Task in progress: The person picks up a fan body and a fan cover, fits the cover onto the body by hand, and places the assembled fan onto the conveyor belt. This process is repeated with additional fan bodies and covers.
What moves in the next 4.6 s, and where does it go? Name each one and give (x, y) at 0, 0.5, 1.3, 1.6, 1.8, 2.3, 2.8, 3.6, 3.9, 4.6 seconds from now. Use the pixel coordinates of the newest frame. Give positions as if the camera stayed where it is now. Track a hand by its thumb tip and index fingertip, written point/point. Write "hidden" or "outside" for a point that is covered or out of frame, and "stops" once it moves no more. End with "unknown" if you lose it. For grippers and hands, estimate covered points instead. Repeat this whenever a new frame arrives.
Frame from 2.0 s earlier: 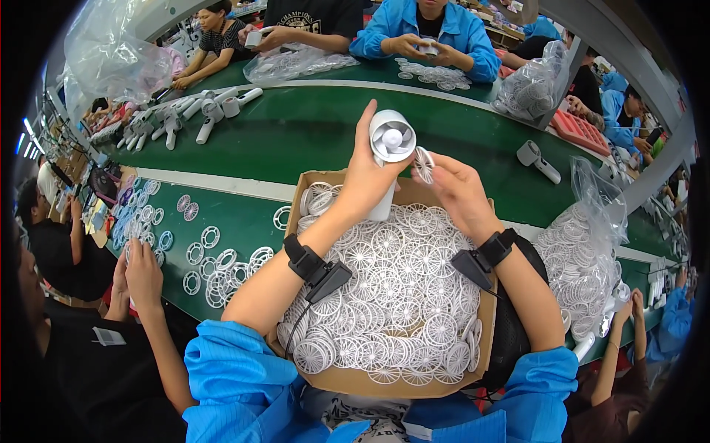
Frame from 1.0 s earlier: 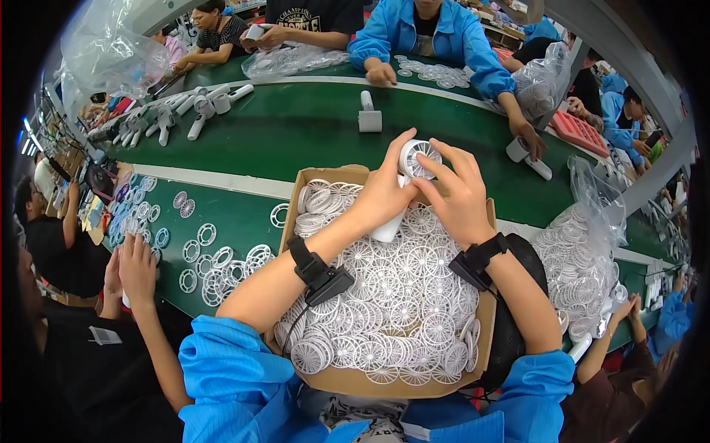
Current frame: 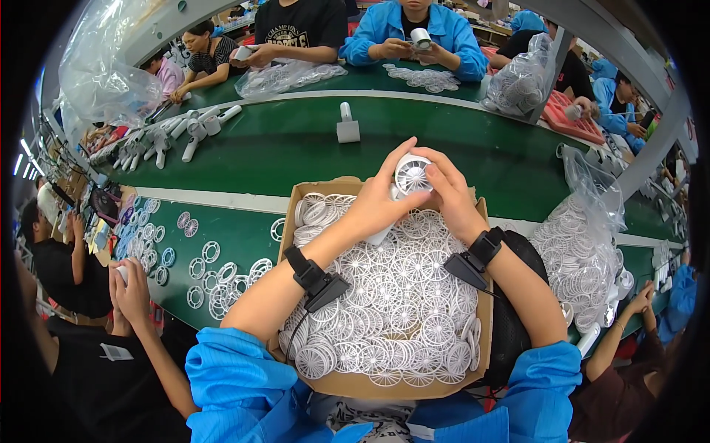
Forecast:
white handheld fan body: (402, 193) (386, 179) (384, 160) (376, 158) stops
white round spoked fan cover: (414, 176) (388, 147) hidden hidden hidden hidden hidden hidden hidden hidden
white handheld fan body: hidden (557, 160) (557, 160) (557, 160) (557, 160) (557, 160) (557, 149) (547, 156) (512, 126) (365, 153)
left hand: (420, 183)/(415, 149) (400, 162)/(389, 150) (397, 176)/(406, 175) (403, 203)/(407, 198) (400, 213)/(405, 206) (401, 221)/(400, 216) (406, 220)/(410, 212) (412, 222)/(413, 213) (418, 205)/(419, 198) (387, 152)/(388, 150)
right hand: (428, 168)/(416, 152) (431, 163)/(412, 161) (397, 217)/(393, 223) (404, 215)/(402, 216) (402, 223)/(400, 220) (405, 224)/(401, 222) (535, 148)/(536, 144) (545, 167)/(550, 177) (527, 131)/(520, 145) (384, 246)/(377, 224)

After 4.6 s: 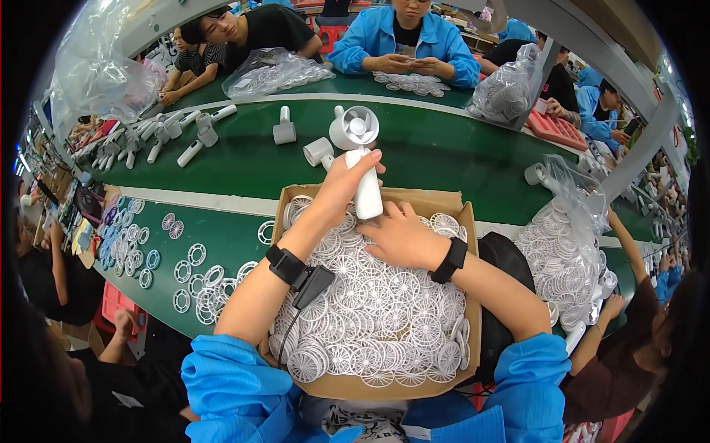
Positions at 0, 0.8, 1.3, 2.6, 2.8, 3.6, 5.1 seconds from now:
white handheld fan body: (362, 155) (344, 158) (347, 160) (361, 158) (362, 159) (383, 183) (380, 189)
white round spoked fan cover: hidden hidden (379, 213) (402, 173) (405, 173) (399, 161) (398, 164)
left hand: (377, 155)/(376, 153) (363, 152)/(323, 129) (364, 152)/(337, 136) (394, 170)/(343, 111) (394, 171)/(343, 111) (399, 187)/(381, 137) (399, 192)/(393, 147)
right hand: (371, 248)/(365, 226) (374, 269)/(363, 251) (380, 209)/(375, 199) (422, 165)/(390, 163) (425, 168)/(391, 163) (397, 182)/(396, 162) (398, 185)/(398, 171)

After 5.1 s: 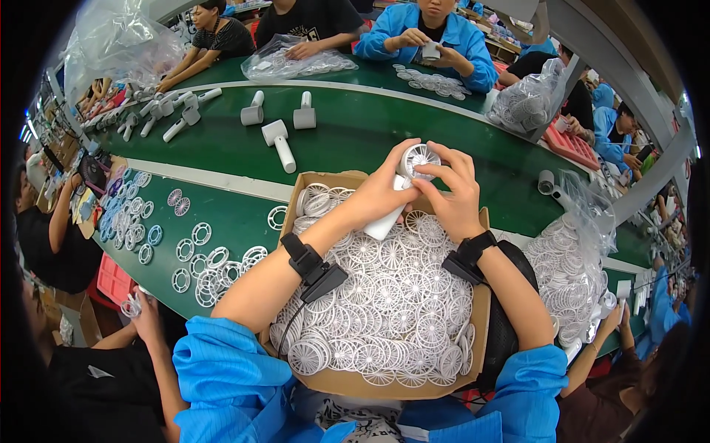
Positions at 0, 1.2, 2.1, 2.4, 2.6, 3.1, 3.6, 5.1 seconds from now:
white handheld fan body: (403, 185) (406, 172) (418, 184) (417, 189) (411, 188) (411, 193) (340, 126) (340, 126)
white round spoked fan cover: (422, 162) (425, 161) (430, 168) (433, 169) (427, 164) (431, 174) (367, 136) (367, 136)
left hand: (419, 190)/(417, 144) (423, 187)/(420, 132) (422, 166)/(427, 139) (422, 166)/(426, 142) (423, 172)/(420, 145) (422, 189)/(419, 154) (403, 171)/(412, 160) (395, 222)/(397, 222)
right hand: (419, 183)/(421, 169) (422, 184)/(428, 177) (439, 165)/(432, 145) (443, 161)/(430, 144) (443, 158)/(426, 146) (443, 159)/(427, 155) (407, 196)/(407, 209) (398, 230)/(402, 232)

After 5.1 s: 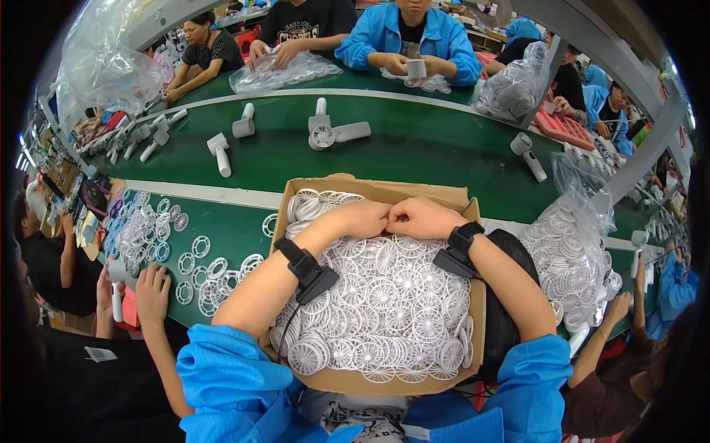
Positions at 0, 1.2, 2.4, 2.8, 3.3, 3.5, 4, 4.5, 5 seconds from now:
pile of white spoked fan covers: (380, 292) (380, 307) (380, 310) (379, 310) (380, 306) (381, 297) stops
left hand: (387, 220)/(390, 221) (396, 276)/(380, 276) (403, 284)/(382, 281) (387, 298)/(383, 290) (377, 276)/(382, 263) (389, 245)/(388, 227) (400, 189)/(399, 185) stops
right hand: (390, 228)/(395, 230) (399, 283)/(401, 276) (408, 294)/(397, 284) (413, 299)/(387, 282) (406, 275)/(395, 264) (395, 235)/(392, 231) (406, 188)/(406, 194) (384, 352)/(347, 333) (384, 301)/(351, 286)

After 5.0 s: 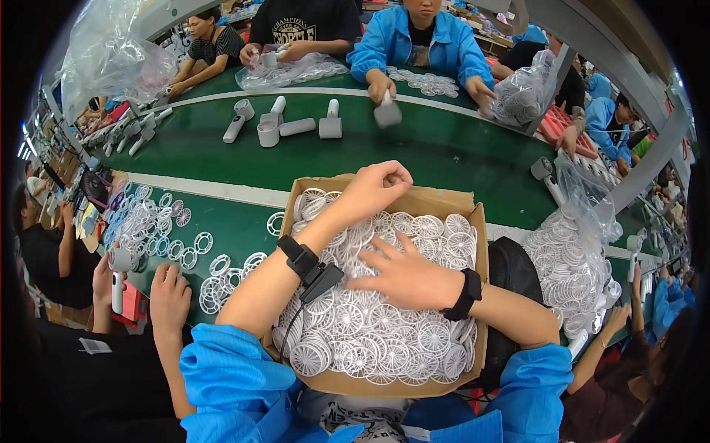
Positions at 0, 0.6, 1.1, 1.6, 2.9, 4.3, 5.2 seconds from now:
pile of white spoked fan covers: (385, 297) (385, 291) (385, 292) (385, 287) stops
left hand: (406, 187)/(404, 184) (406, 192)/(405, 191) (407, 192)/(406, 191) (408, 193)/(407, 193) (409, 196)/(408, 195) (410, 198)/(410, 197) (419, 203)/(419, 203)
right hand: (387, 303)/(354, 287) (385, 353)/(373, 355) (370, 300)/(368, 300) (383, 293)/(361, 285) (377, 315)/(369, 310) (411, 212)/(396, 209) (548, 183)/(558, 182)

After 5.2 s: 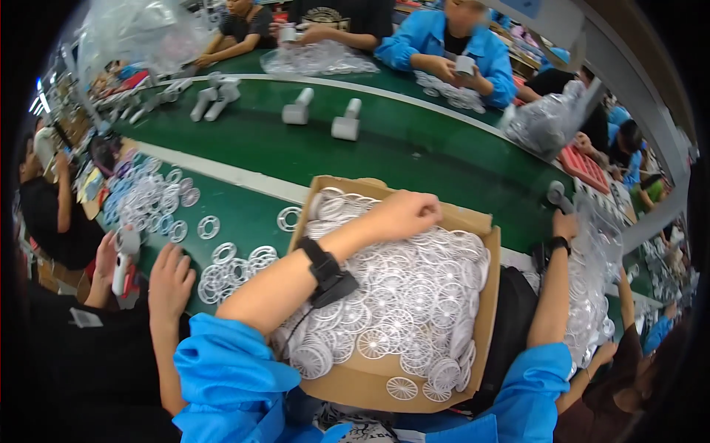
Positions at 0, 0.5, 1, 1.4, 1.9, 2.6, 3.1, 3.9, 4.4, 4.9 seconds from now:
white handheld fan body: (561, 199) (554, 196) (556, 196) (551, 199) (475, 160) (398, 176) (403, 179) (412, 183) (432, 187) (423, 182)
white round spoked fan cover: hidden hidden hidden hidden hidden (388, 269) (447, 219) (446, 196) (455, 202) (448, 203)
left hand: (435, 217)/(434, 216) (431, 224)/(430, 225) (439, 225)/(437, 227) (437, 222)/(437, 221) (446, 212)/(446, 214) (428, 163)/(402, 130) (429, 169)/(401, 131) (438, 199)/(419, 132) (444, 207)/(427, 131) (434, 195)/(414, 127)
right hand: (556, 209)/(566, 209) (550, 211)/(569, 208) (560, 210)/(568, 194) (552, 211)/(558, 198) (476, 174)/(478, 165) (405, 278)/(392, 262) (463, 200)/(446, 196) (446, 201)/(444, 188) (456, 205)/(452, 192) (462, 207)/(443, 188)

